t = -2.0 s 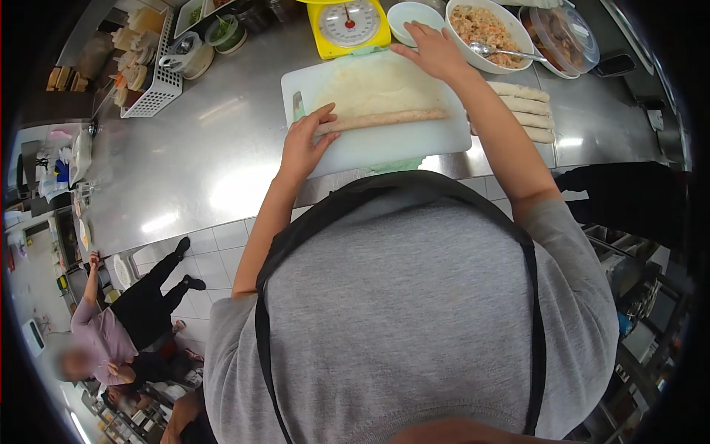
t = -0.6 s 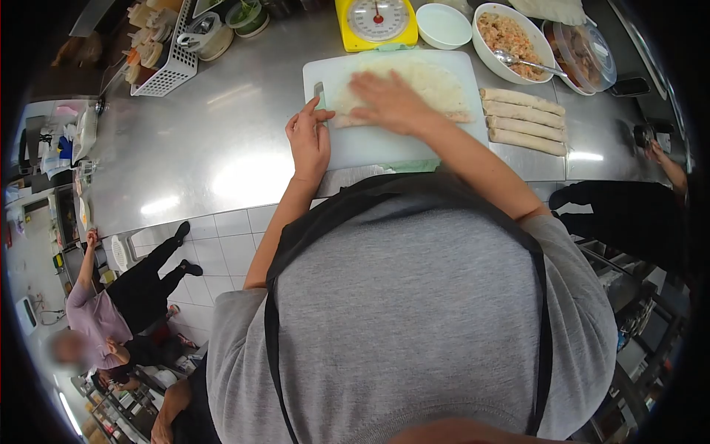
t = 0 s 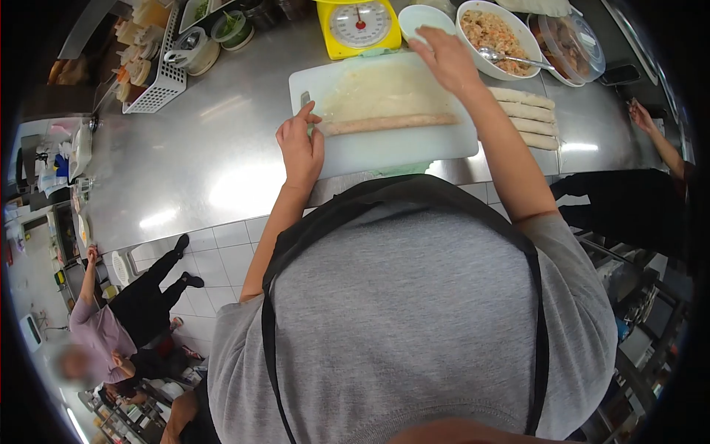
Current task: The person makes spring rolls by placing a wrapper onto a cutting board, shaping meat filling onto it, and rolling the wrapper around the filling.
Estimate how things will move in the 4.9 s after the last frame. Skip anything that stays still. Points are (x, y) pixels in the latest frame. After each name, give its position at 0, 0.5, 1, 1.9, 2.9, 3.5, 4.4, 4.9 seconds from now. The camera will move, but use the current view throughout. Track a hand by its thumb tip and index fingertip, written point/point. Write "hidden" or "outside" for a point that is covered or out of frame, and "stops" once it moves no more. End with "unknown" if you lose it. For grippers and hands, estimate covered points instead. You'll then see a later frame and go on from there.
spring roll: (388, 122) (394, 122) (394, 123) (396, 122) (395, 122) (392, 122) (393, 114) (390, 102)
left hand: (315, 128)/(313, 101) (326, 118)/(327, 93) (325, 118)/(329, 96) (325, 118)/(329, 96) (344, 122)/(339, 90) (349, 130)/(346, 90) (376, 129)/(389, 102) (354, 112)/(354, 100)
right hand: (405, 49)/(415, 35) (401, 80)/(402, 64) (386, 97)/(396, 78) (453, 113)/(445, 101) (426, 104)/(432, 79) (435, 125)/(438, 112) (413, 127)/(401, 101) (426, 101)/(425, 92)

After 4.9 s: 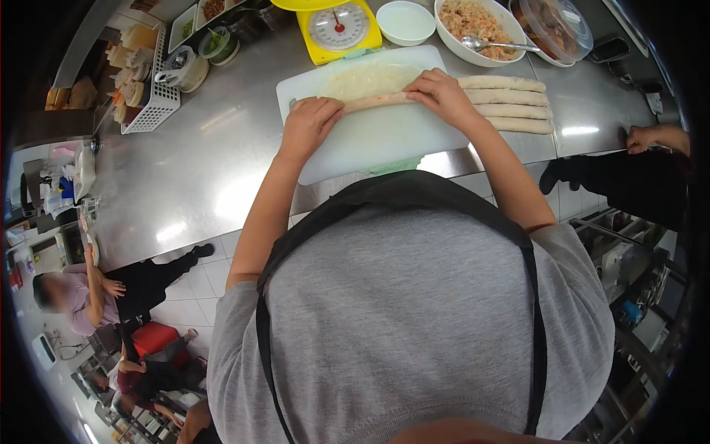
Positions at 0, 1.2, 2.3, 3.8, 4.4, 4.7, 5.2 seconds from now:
spring roll: (375, 101) (375, 94) (368, 84) (370, 67) (369, 73) (371, 83) (372, 89)
left hand: (340, 114)/(339, 102) (352, 107)/(356, 88) (321, 98)/(321, 90) (358, 79)/(360, 66) (357, 79)/(356, 66) (356, 85)/(358, 74) (361, 96)/(364, 79)
right hand: (411, 96)/(409, 88) (397, 97)/(389, 81) (413, 82)/(407, 72) (385, 74)/(376, 61) (386, 75)/(380, 63) (389, 83)/(381, 73) (385, 95)/(381, 80)

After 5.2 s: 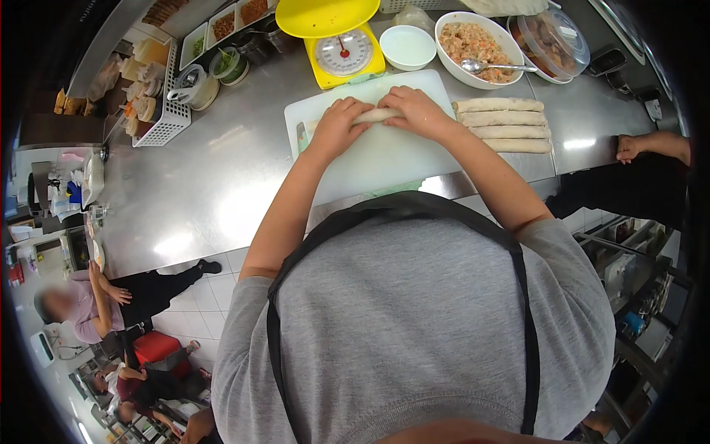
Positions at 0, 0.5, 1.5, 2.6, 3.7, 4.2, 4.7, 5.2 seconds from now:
spring roll: (376, 114) (379, 116) (412, 109) (394, 87) (401, 105) (397, 113) stops
left hand: (365, 121)/(368, 105) (334, 130)/(325, 99) (436, 111)/(426, 89) (442, 77)/(421, 89) (418, 129)/(412, 102) (430, 117)/(429, 92) (429, 110)/(424, 84) (428, 111)/(413, 106)
right hand: (388, 120)/(384, 105) (428, 119)/(426, 107) (416, 104)/(417, 85) (451, 99)/(433, 98) (372, 121)/(373, 105) (421, 116)/(407, 106) (402, 117)/(402, 100) (395, 134)/(398, 113)

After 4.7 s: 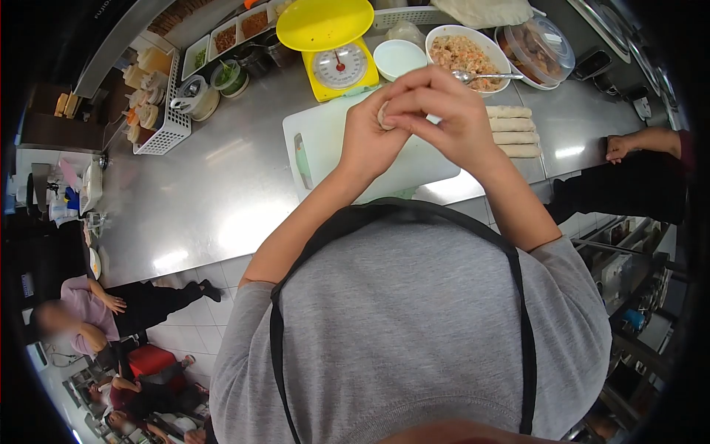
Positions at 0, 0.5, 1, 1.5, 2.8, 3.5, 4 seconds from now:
spring roll: (386, 117) (389, 117) (374, 113) (361, 111) (383, 162) (384, 143) (510, 168)
left hand: (419, 115)/(414, 91) (418, 116)/(405, 112) (410, 106)/(396, 104) (352, 58)/(335, 75) (375, 182)/(367, 144) (368, 155)/(367, 137) (495, 178)/(504, 161)
right hand: (394, 120)/(394, 105) (388, 136)/(390, 117) (382, 126)/(390, 111) (380, 144)/(376, 122) (395, 169)/(391, 136) (414, 147)/(411, 132) (527, 176)/(531, 159)

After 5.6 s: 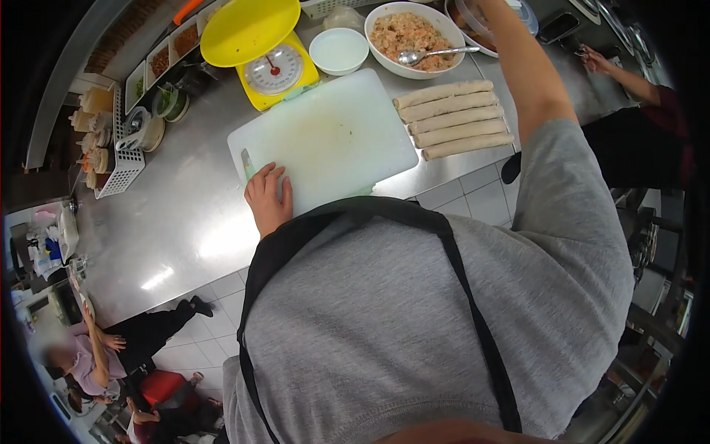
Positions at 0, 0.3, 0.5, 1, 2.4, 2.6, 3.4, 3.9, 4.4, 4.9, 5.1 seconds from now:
round pale wrapper sheet: hidden hidden (338, 67) (314, 147) (314, 154) (311, 151) (343, 138) (347, 136) (322, 145) (327, 139) (329, 142)

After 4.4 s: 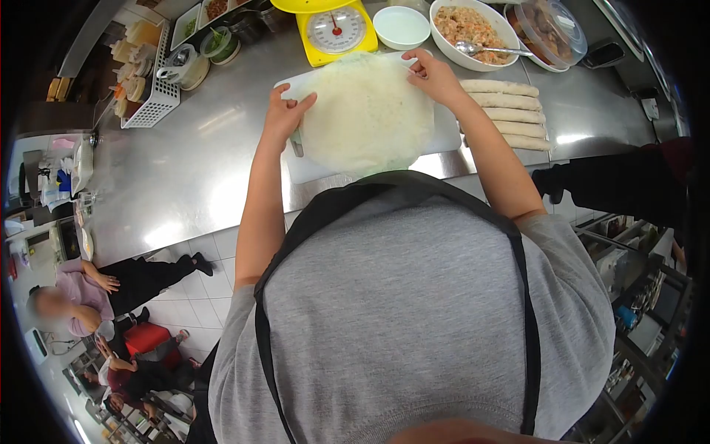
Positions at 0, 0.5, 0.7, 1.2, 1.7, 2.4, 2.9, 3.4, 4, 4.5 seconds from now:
metal spoon: (489, 49) (489, 49) (489, 49) (490, 21) (487, 49) (490, 47) (502, 42) outside outside (491, 47)
portion of meat filling: hidden hidden hidden hidden hidden hidden (491, 49) outside outside outside
left hand: (315, 99)/(289, 86) (314, 104)/(311, 86) (311, 101)/(299, 80) (429, 46)/(419, 39) (458, 38)/(456, 37) (456, 46)/(448, 27) (442, 52)/(417, 31) (400, 50)/(382, 35) (345, 82)/(345, 71) (304, 106)/(302, 92)
right hand: (407, 75)/(405, 57) (421, 60)/(417, 49) (474, 32)/(473, 27) (500, 22)/(495, 17) (476, 41)/(471, 36) (476, 40)/(476, 35) (490, 35)/(489, 39) outside outside (389, 1)/outside

